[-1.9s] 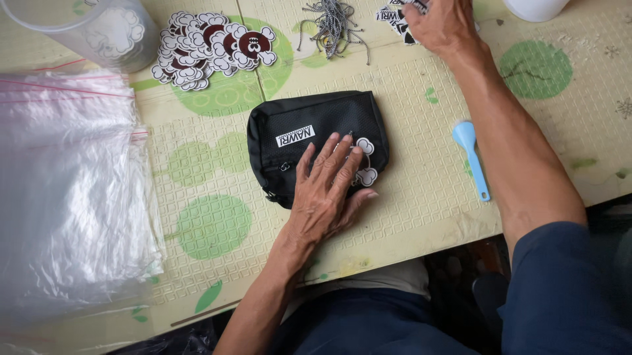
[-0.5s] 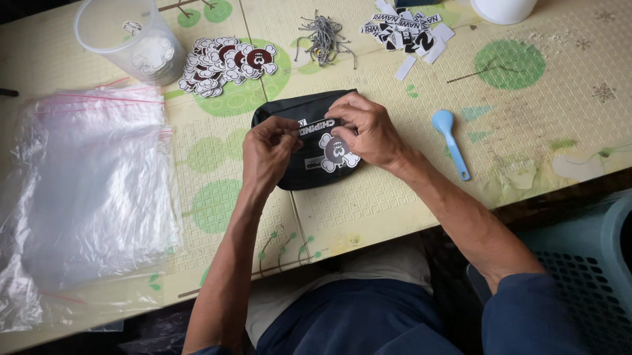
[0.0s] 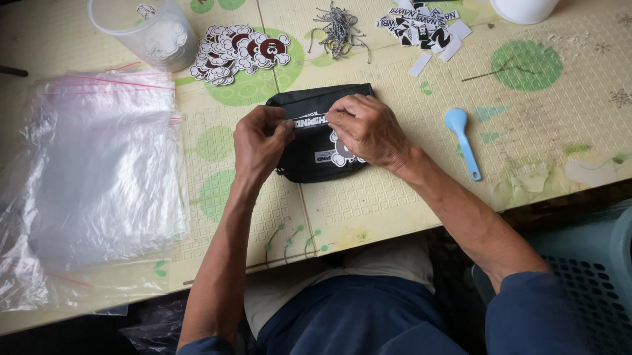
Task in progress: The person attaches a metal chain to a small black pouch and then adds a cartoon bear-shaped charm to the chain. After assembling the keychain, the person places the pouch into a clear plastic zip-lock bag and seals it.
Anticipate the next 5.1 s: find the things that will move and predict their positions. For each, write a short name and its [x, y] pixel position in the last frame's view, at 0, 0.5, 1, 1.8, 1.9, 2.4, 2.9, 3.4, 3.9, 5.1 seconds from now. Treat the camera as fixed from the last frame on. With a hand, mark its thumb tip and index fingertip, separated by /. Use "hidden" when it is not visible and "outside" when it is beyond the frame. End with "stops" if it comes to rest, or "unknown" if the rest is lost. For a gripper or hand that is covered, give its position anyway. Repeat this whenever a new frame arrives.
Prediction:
black CHIPIND sticker: [310, 121] [306, 117] [421, 26] [423, 21] stops
clear zip-lock bag with red seal: [107, 185] [107, 185] [107, 185] [107, 185] [107, 185] [107, 185] [107, 185] [105, 200] [110, 202] [242, 225]
left hand: [291, 126]/[288, 115] [278, 127]/[272, 120] [281, 135]/[275, 124] [275, 134]/[275, 119] [278, 132]/[279, 117] [278, 139]/[287, 128] [274, 134]/[268, 120] [138, 158]/[130, 164] [102, 165]/[103, 171] [261, 297]/[196, 247]
right hand: [331, 120]/[332, 122] [330, 119]/[328, 120] [438, 38]/[438, 32] [373, 81]/[389, 62] [351, 97]/[353, 78] [315, 141]/[307, 137] [371, 110]/[369, 98] [372, 117]/[371, 104] [375, 114]/[374, 101] [278, 166]/[281, 153]

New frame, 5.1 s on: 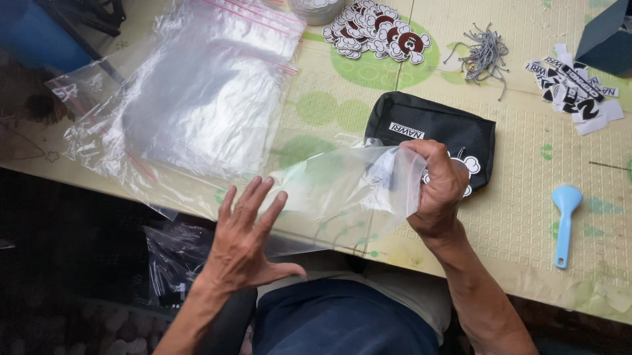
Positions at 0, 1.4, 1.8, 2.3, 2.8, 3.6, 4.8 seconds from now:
black pouch with cartoon charm: [431, 141] [431, 141] [431, 141] [431, 143] [438, 144] [453, 154] [439, 152]
clear zip-lock bag with red seal: [331, 195] [303, 132] [306, 132] [302, 130] [313, 129] [317, 127] [320, 126]
left hand: [309, 267]/[283, 194] [340, 134]/[327, 116] [377, 156]/[358, 135] [361, 141]/[352, 128] [370, 138]/[367, 125] [378, 137]/[376, 124] [393, 146]/[392, 123]
right hand: [397, 158]/[406, 147] [370, 137]/[388, 122] [366, 132]/[385, 131] [378, 177]/[383, 154] [411, 174]/[411, 175] [432, 187]/[429, 195] [425, 185]/[426, 173]

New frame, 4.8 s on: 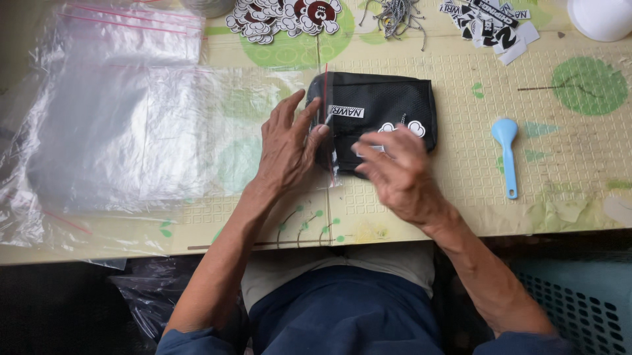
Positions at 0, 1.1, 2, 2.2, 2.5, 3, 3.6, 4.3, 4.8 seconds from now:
black pouch with cartoon charm: [371, 121] [262, 123] [347, 126] [325, 126] [295, 127] [297, 124] [304, 125] stops
clear zip-lock bag with red seal: [242, 128] [242, 127] [331, 123] [326, 126] [318, 124] [324, 127] stops
left hand: [324, 128]/[318, 104] [294, 119]/[266, 74] [248, 148]/[229, 135] [236, 150]/[221, 139] [241, 155]/[225, 143] [366, 149]/[365, 114] [385, 71]/[392, 71] [279, 79]/[257, 58] [310, 118]/[291, 81]
right hand: [365, 159]/[363, 147] [314, 111]/[322, 107] [428, 106]/[432, 108] [398, 117]/[401, 115] [363, 130]/[363, 122] [406, 138]/[420, 111] [380, 195]/[403, 159] [340, 116]/[361, 83] [330, 157]/[347, 103]

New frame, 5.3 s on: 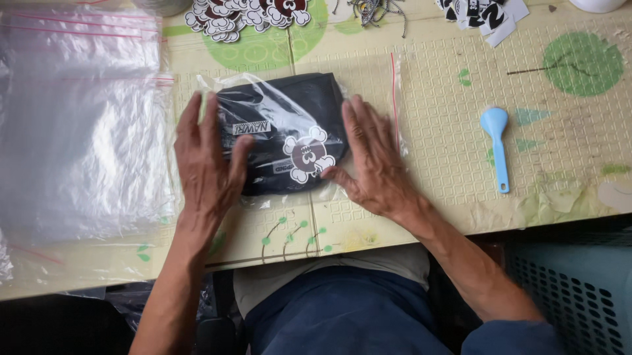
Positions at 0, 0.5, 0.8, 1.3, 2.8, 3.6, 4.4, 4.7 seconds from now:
left hand: [255, 141]/[215, 97] [217, 202]/[195, 179] [215, 203]/[197, 180] [207, 206]/[193, 188] [371, 56]/[371, 62] [378, 57]/[375, 58] [382, 55]/[379, 57] [385, 56]/[381, 58]
right hand: [320, 173]/[347, 101] [398, 199]/[418, 172] [390, 198]/[390, 191] [399, 193]/[405, 198] [393, 48]/[397, 40] [388, 68]/[405, 54] [397, 81]/[407, 70] [398, 70]/[409, 65]

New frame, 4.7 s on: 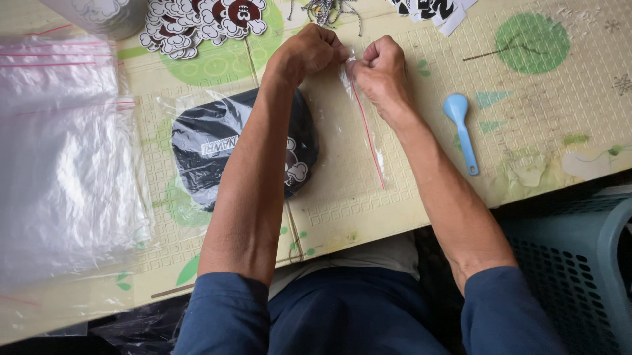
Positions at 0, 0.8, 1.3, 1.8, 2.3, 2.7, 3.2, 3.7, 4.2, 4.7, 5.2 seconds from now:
right hand: [357, 69]/[365, 63] [352, 80]/[367, 72] [354, 95]/[371, 89] [357, 105]/[375, 103] [363, 121]/[380, 120] [368, 131]/[382, 130] [369, 143]/[385, 141] [374, 161]/[390, 158] [378, 170]/[394, 170] [383, 181]/[398, 180] [364, 67]/[374, 64]

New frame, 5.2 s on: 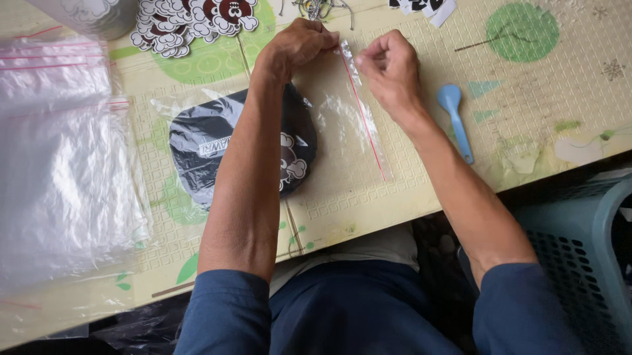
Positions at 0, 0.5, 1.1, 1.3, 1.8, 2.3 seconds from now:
left hand: [337, 37]/[332, 49] [328, 52]/[332, 55] [325, 55]/[324, 61] [320, 57]/[321, 56] [318, 61]/[320, 54] [321, 56]/[321, 48]
right hand: [358, 58]/[367, 55] [346, 56]/[352, 48] [356, 71]/[363, 65] [362, 96]/[373, 93] [382, 167]/[396, 172] [384, 177]/[391, 168]

